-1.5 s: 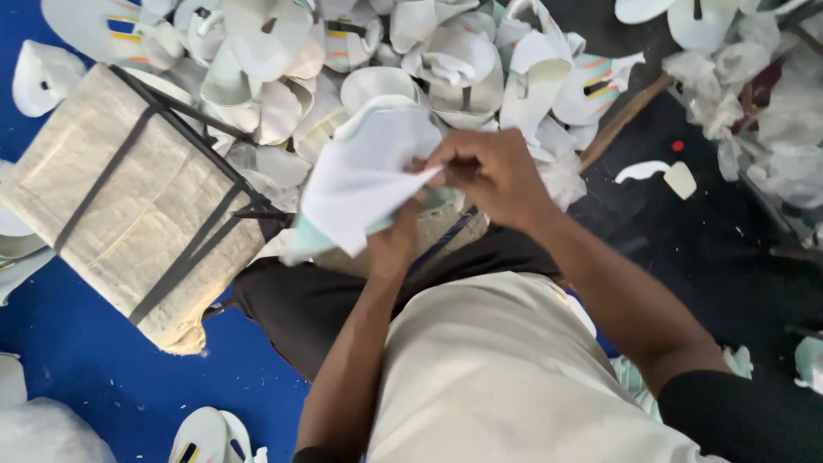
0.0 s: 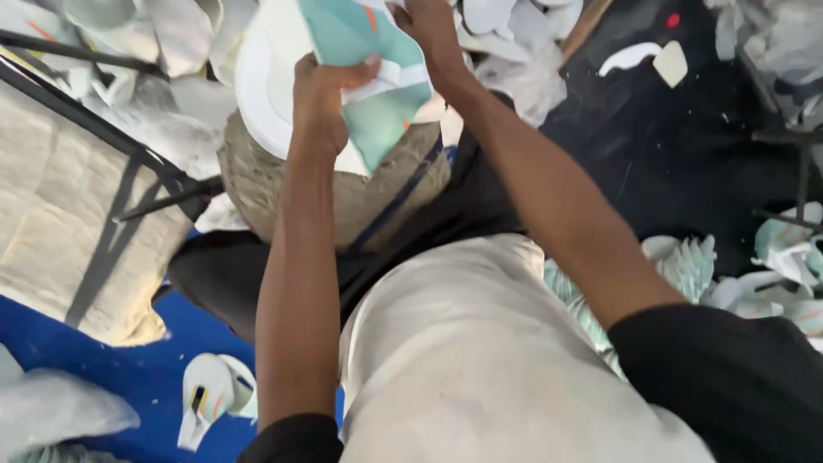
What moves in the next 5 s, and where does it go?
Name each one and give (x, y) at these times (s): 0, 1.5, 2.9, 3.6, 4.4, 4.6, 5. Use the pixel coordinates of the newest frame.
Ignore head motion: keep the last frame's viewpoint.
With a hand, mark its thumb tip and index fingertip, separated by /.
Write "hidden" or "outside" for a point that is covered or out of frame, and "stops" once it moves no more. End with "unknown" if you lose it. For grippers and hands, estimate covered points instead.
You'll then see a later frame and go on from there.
white and mint shoe upper: (347, 71) (339, 90) (381, 113) (335, 134) hidden hidden hidden
white and mint shoe upper: hidden hidden hidden hidden (290, 84) (290, 84) (333, 97)
left hand: (375, 83)/(358, 56) (389, 147)/(388, 126) (379, 135)/(368, 103) (330, 219)/(322, 182) (271, 122)/(257, 129) (262, 113)/(250, 118) (252, 118)/(238, 118)
right hand: (394, 21)/(412, 29) (424, 82)/(425, 77) (413, 63)/(438, 83) (453, 125)/(447, 104) unknown

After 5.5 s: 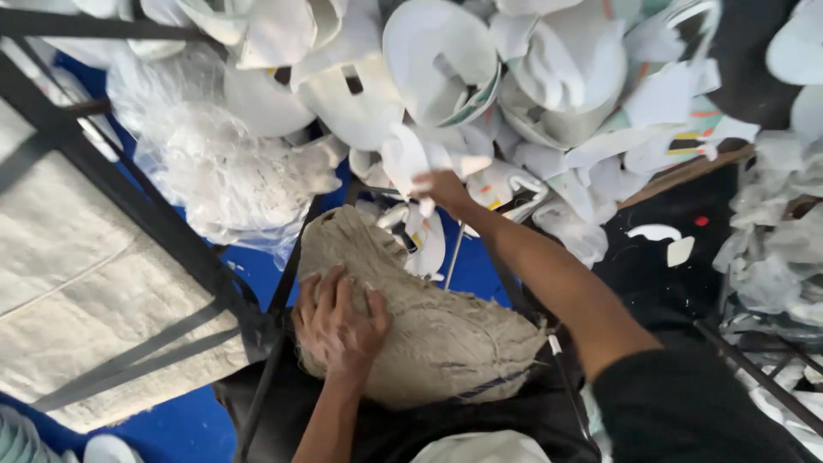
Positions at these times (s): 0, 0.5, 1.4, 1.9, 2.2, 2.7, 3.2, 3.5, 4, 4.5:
white and mint shoe upper: (431, 157) (579, 227) outside outside outside outside outside outside (524, 321) (522, 343)
left hand: (368, 286)/(352, 273) (399, 327)/(373, 311) outside outside outside outside outside outside (598, 384)/(601, 337) (598, 439)/(599, 371)
right hand: (419, 189)/(414, 181) (607, 284)/(621, 279) outside outside outside outside outside outside/(544, 431) (634, 266)/(623, 259) (627, 268)/(621, 272)

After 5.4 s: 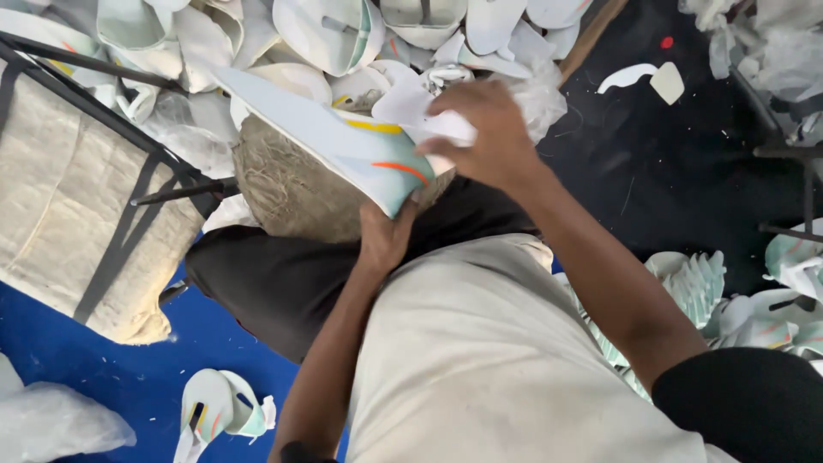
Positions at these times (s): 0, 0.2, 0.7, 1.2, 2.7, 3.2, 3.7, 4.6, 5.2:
white and mint shoe upper: (347, 139) (340, 140) (337, 84) (441, 138) (400, 143) hidden hidden hidden hidden
white and mint shoe upper: (328, 31) (328, 31) (328, 31) (328, 31) (328, 31) (328, 31) (328, 31) (280, 40) (62, 76)
left hand: (412, 191)/(411, 180) (418, 187)/(414, 171) (402, 129)/(395, 114) (427, 194)/(440, 150) (368, 200)/(351, 153) (279, 144)/(263, 150) (263, 123)/(257, 133) (254, 144)/(243, 145) (354, 158)/(339, 130)
right hand: (429, 129)/(447, 103) (415, 144)/(426, 122) (435, 74)/(435, 70) (455, 72)/(444, 80) (484, 160)/(469, 154) unknown

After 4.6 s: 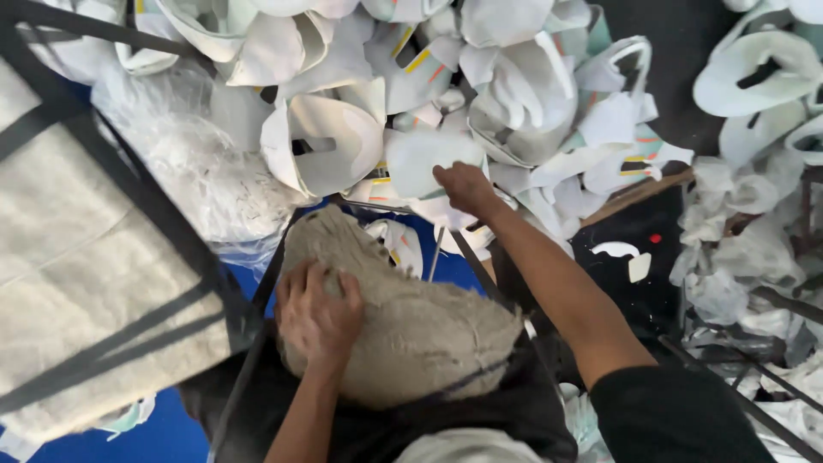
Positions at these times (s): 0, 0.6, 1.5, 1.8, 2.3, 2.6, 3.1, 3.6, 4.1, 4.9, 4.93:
white and mint shoe upper: (435, 162) outside outside hidden outside outside outside outside outside outside outside
left hand: (342, 271)/(326, 263) outside/(502, 403) outside outside outside outside/(567, 462) (578, 434)/(584, 382) (595, 378)/(591, 345) outside (579, 453)/(577, 407) (580, 454)/(578, 407)
right hand: (452, 185)/(447, 178) outside/(570, 437) outside outside outside/(551, 457) (619, 369)/(609, 354) (615, 311)/(608, 295) (626, 307)/(626, 288) (636, 457)/(647, 433) (630, 357)/(623, 352) (624, 350)/(618, 347)

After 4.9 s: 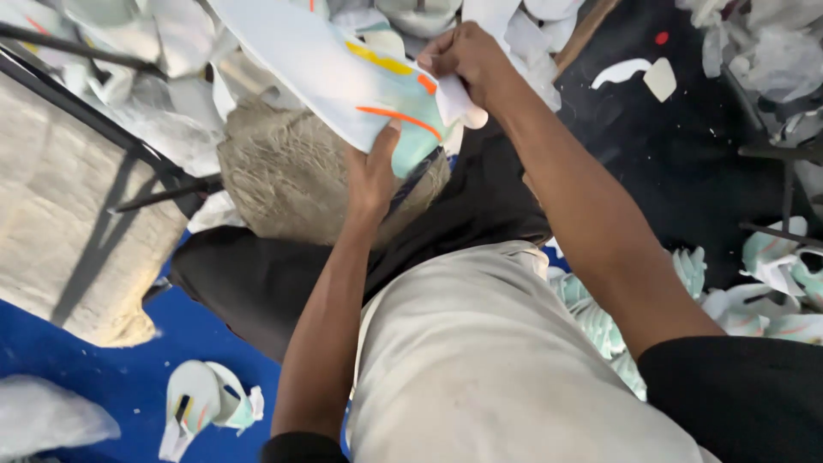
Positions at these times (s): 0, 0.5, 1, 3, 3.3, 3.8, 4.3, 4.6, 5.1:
white and mint shoe upper: (345, 77) (419, 170) (386, 120) hidden hidden hidden hidden hidden hidden
white and mint shoe upper: hidden hidden hidden hidden (404, 46) (417, 56) (269, 23) (257, 62) (201, 199)
left hand: (390, 127)/(390, 109) (396, 213)/(414, 175) (392, 146)/(363, 113) (260, 157)/(248, 166) (236, 137)/(232, 141) (246, 153)/(242, 154) (295, 154)/(284, 149) (309, 136)/(298, 122) (299, 162)/(298, 140)
right hand: (419, 66)/(420, 70) (411, 136)/(399, 128) (424, 86)/(420, 66) (224, 30)/(212, 15) (408, 96)/(408, 87) (393, 69)/(402, 65) (328, 51)/(323, 18) (332, 121)/(331, 74) (305, 173)/(297, 166)

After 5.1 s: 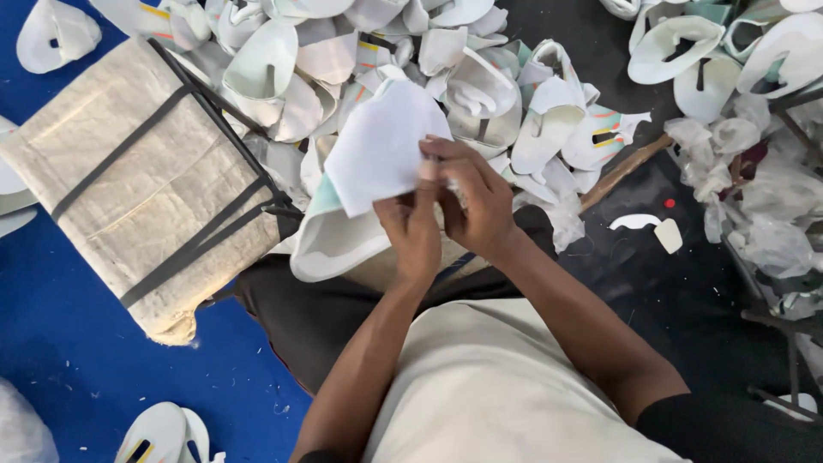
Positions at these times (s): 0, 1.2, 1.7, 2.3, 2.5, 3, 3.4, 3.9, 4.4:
white and mint shoe upper: (373, 174) (437, 137) (421, 147) (486, 128) (465, 149) (449, 146) (443, 107) (543, 191) (485, 158)
left hand: (426, 171)/(422, 157) (477, 152)/(472, 138) (466, 162)/(461, 146) (479, 172)/(476, 156) (482, 213)/(476, 205) (488, 204)/(478, 177) (464, 160)/(452, 144) (477, 230)/(502, 203) (471, 188)/(461, 172)
right hand: (434, 179)/(437, 170) (509, 111)/(509, 127) (488, 124)/(490, 128) (530, 149)/(545, 112) (516, 194)/(531, 175) (485, 185)/(490, 177) (497, 131)/(498, 131) (524, 130)/(507, 150) (481, 150)/(491, 146)

